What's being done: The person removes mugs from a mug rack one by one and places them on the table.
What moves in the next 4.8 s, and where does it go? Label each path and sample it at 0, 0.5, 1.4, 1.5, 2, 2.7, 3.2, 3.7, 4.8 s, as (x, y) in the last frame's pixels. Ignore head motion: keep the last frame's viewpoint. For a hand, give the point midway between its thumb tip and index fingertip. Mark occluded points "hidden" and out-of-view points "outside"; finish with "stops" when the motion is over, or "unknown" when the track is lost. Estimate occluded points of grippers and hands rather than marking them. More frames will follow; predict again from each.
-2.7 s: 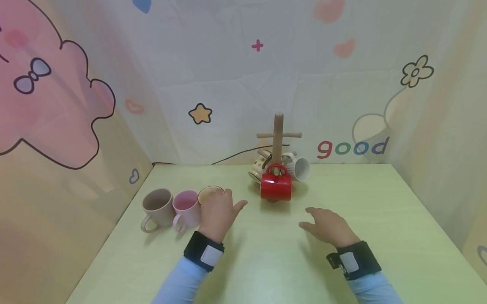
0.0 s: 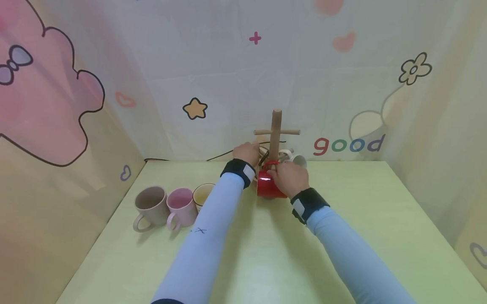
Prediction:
red mug: (269, 184) (271, 184) (277, 184) (277, 184) (279, 184) (281, 184) (283, 182) (285, 181) (288, 180)
cream patterned footed mug: (260, 165) (259, 166) (261, 170) (261, 169) (262, 170) (263, 171) (263, 173) (264, 174) (260, 175)
white mug: (296, 160) (295, 159) (291, 155) (291, 154) (289, 154) (286, 153) (285, 152) hidden hidden
left hand: (259, 155) (259, 153) (258, 158) (258, 159) (259, 160) (259, 160) (259, 160) (260, 162) (261, 181)
right hand: (274, 173) (276, 174) (285, 174) (286, 174) (289, 173) (292, 173) (294, 171) (295, 170) (306, 174)

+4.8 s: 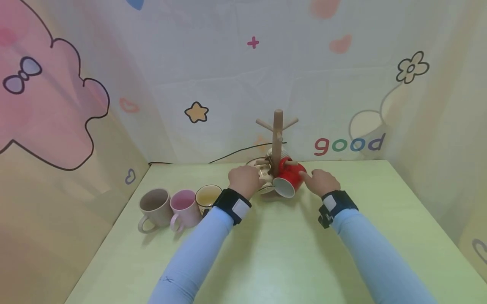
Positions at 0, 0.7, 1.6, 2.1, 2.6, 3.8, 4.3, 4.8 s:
red mug: (288, 180) (289, 179) (289, 180) (289, 180) (292, 180) (303, 180) (307, 187) (301, 192)
left hand: (261, 181) (266, 209) (263, 215) (263, 216) (263, 216) (259, 219) (263, 218) (271, 205)
right hand: (306, 174) (298, 177) (293, 172) (292, 172) (296, 172) (307, 175) (313, 182) (306, 186)

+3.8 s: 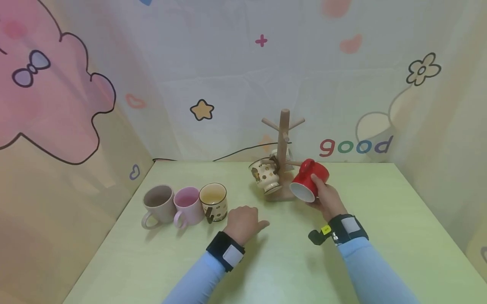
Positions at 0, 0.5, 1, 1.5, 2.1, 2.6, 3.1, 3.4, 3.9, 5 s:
red mug: (308, 181) (312, 188) (306, 193) (298, 194) (293, 193) (291, 194) (291, 195) (292, 195) (289, 200) (296, 205)
left hand: (263, 219) (266, 218) (276, 206) (285, 199) (282, 197) (280, 197) (280, 197) (281, 194) (280, 204) (287, 208)
right hand: (312, 176) (318, 183) (311, 187) (300, 190) (295, 189) (294, 190) (292, 192) (292, 192) (304, 182) (299, 194)

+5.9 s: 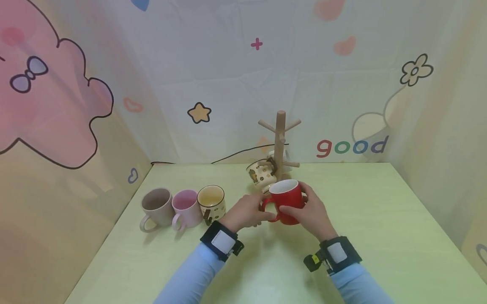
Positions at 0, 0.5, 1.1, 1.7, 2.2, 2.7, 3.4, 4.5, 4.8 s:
red mug: (288, 201) (285, 202) (284, 202) (270, 204) (247, 211) (213, 226) (149, 243) (143, 245) (142, 246)
left hand: (276, 208) (277, 206) (275, 205) (263, 208) (240, 216) (207, 232) (149, 251) (145, 254) (143, 241)
right hand: (290, 192) (287, 195) (287, 196) (306, 204) (311, 221) (310, 226) stops

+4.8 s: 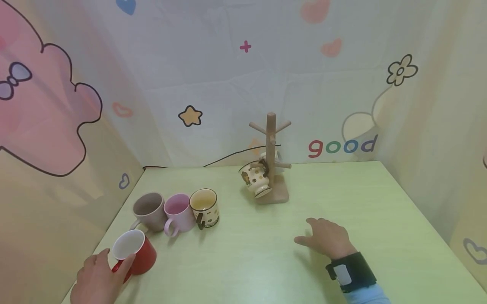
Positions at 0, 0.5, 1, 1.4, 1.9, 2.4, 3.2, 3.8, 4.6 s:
left hand: (135, 248) (170, 230) (214, 213) (236, 203) (249, 199) (253, 184) (257, 167) (255, 166) (258, 169)
right hand: (301, 227) (301, 227) (301, 227) (300, 227) (298, 226) (295, 215) (291, 175) (288, 170) (290, 164)

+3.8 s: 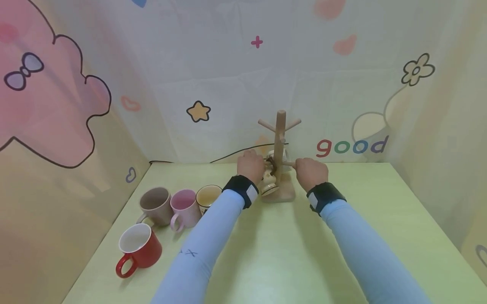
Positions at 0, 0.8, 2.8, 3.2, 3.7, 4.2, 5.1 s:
cream patterned footed mug: (267, 181) (272, 182) (277, 186) (273, 185) (273, 185) (273, 185) (274, 181)
left hand: (262, 164) (266, 167) (269, 166) (262, 154) (267, 154) (268, 157) (262, 161)
right hand: (296, 169) (298, 163) (298, 159) (282, 170) (278, 174) (278, 175) (285, 173)

